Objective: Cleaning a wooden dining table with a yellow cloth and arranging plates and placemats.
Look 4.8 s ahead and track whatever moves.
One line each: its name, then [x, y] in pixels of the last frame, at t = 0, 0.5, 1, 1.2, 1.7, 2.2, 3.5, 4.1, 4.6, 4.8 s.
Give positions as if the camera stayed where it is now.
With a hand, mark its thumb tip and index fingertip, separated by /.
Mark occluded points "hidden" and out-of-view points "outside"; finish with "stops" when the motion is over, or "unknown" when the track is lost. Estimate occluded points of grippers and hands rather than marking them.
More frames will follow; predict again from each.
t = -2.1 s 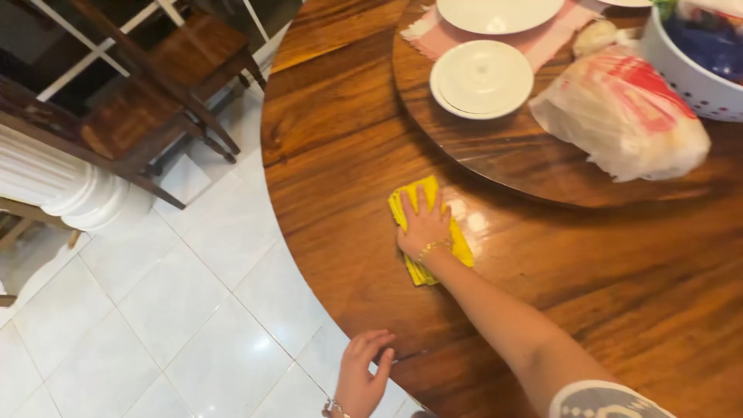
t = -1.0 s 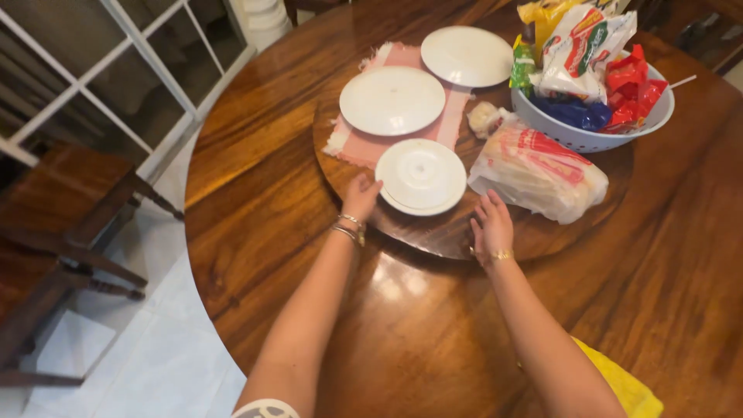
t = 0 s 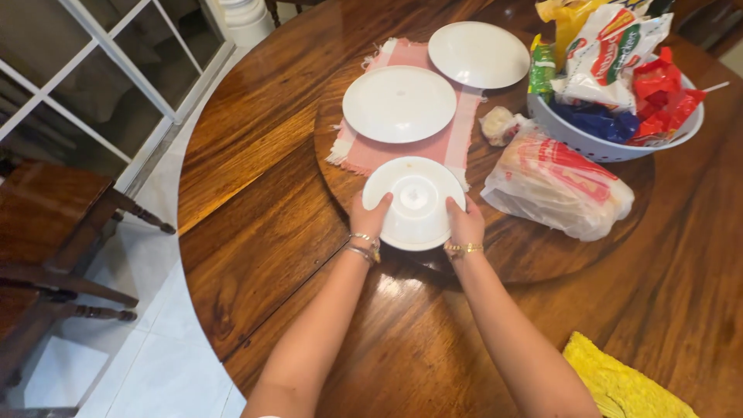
stack of small white plates: [413, 202] [286, 225] [269, 223] [270, 224] stops
large white plate: [398, 103] [398, 103] [398, 103] [398, 103] [398, 103] [398, 103] [408, 128] [463, 331] [510, 415] [503, 399]
left hand: [390, 193]/[377, 187] [267, 222]/[259, 217] [253, 221]/[247, 216] [254, 221]/[250, 216] [255, 221]/[250, 218] [312, 136]/[305, 125] [373, 125]/[363, 121] [418, 303]/[413, 278] [460, 386]/[447, 356] [452, 376]/[439, 351]
right hand: [449, 197]/[450, 187] [331, 216]/[339, 204] [309, 223]/[318, 214] [309, 223]/[320, 215] [310, 224]/[320, 216] [447, 164]/[459, 159] [453, 139]/[458, 134] [521, 385]/[529, 372] outside outside

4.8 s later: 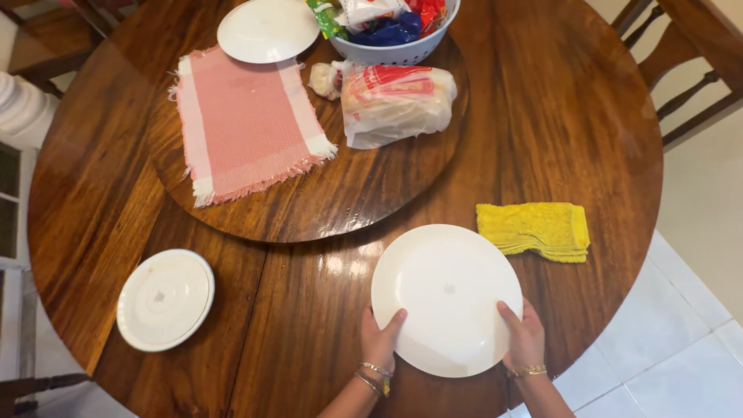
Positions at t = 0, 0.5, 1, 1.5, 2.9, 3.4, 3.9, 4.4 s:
large white plate: [446, 300] [431, 295] [428, 298] [395, 267] stops
wooden lazy Susan: [309, 116] [309, 116] [309, 116] [317, 118] [344, 107] [336, 114] [325, 120] [311, 120]
left hand: [403, 312]/[385, 300] [391, 311]/[374, 300] [386, 320]/[356, 304] [277, 223]/[265, 201] [235, 65]/[242, 69] [238, 69]/[241, 75] [246, 94]/[245, 98] [191, 115]/[190, 130]
right hand: [500, 305]/[502, 292] [481, 292]/[485, 279] [488, 298]/[501, 277] [384, 193]/[386, 179] [322, 45]/[325, 48] [325, 44]/[331, 49] [318, 73]/[338, 67] [304, 88]/[313, 87]

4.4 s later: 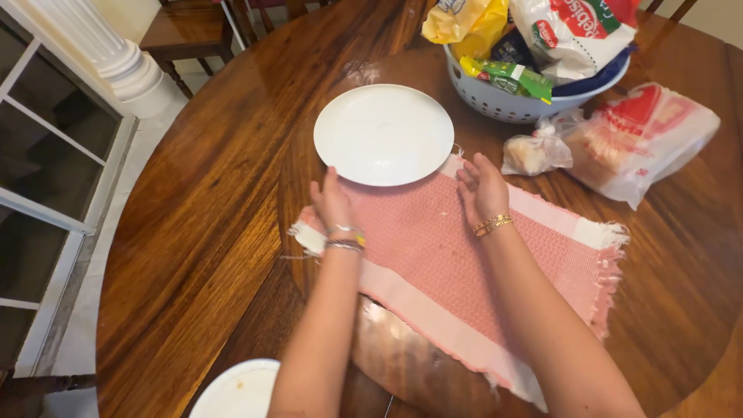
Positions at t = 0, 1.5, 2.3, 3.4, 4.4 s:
large white plate: [383, 135] [405, 237] outside outside outside
left hand: [331, 166]/[317, 176] [351, 263]/[343, 243] outside outside outside
right hand: [480, 157]/[480, 153] [465, 249]/[474, 230] outside outside outside

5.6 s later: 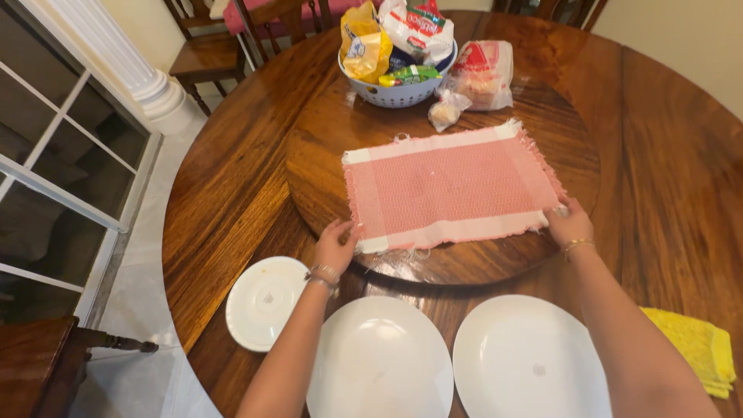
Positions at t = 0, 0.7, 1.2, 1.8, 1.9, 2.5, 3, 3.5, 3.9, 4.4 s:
pink fringed placemat: [450, 188] [498, 222] outside outside outside outside outside hidden outside hidden
left hand: [357, 234]/[350, 222] [432, 198]/[434, 193] outside outside outside outside outside unknown
right hand: [544, 209]/[557, 197] [574, 203]/[570, 200] outside outside outside unknown

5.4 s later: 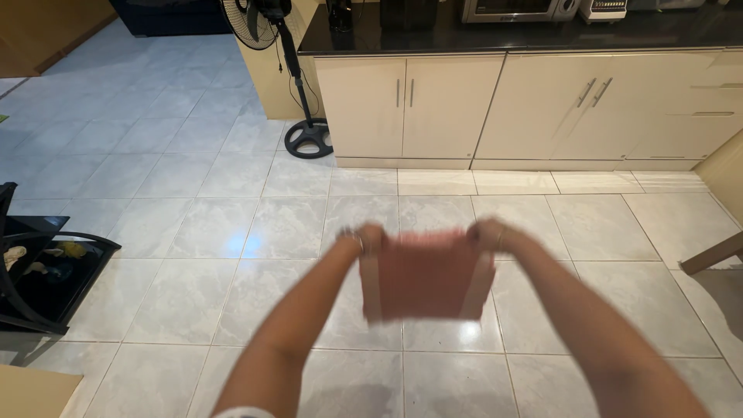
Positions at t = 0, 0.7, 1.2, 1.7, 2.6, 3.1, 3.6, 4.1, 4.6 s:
pink fringed placemat: [426, 276] [432, 339] [444, 336] [406, 368] outside outside outside outside outside
left hand: [390, 250]/[382, 251] [384, 294]/[384, 290] [451, 360]/[434, 353] outside unknown
right hand: [475, 248]/[472, 245] [467, 291]/[466, 288] [493, 319]/[480, 305] [441, 330]/[436, 334] outside outside unknown

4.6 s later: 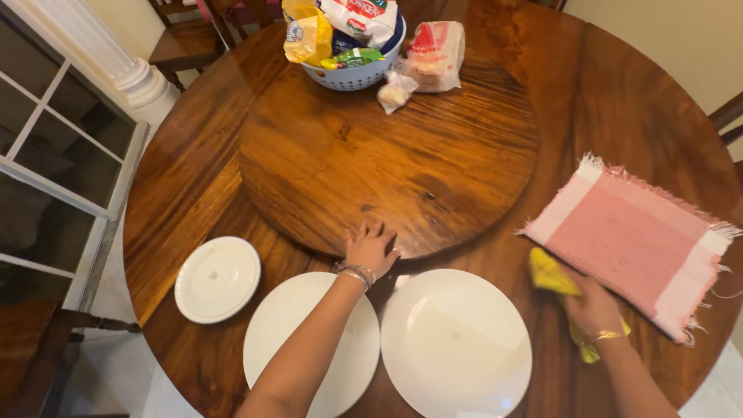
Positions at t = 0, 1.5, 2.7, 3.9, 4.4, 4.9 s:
yellow cloth: [575, 302] [506, 189] [337, 206] [403, 207] [430, 199] [268, 198]
wooden lazy Susan: [389, 145] [399, 150] [403, 146] [404, 138] [399, 150] [390, 152]
left hand: [398, 253]/[394, 233] [361, 262]/[312, 214] [345, 258]/[294, 212] [336, 245]/[291, 210] [288, 234]/[250, 203] [291, 236]/[248, 201]
right hand: [567, 295]/[567, 266] [492, 177]/[504, 156] [318, 214]/[311, 189] [395, 208]/[386, 181] [419, 192]/[426, 166] [273, 205]/[267, 188]

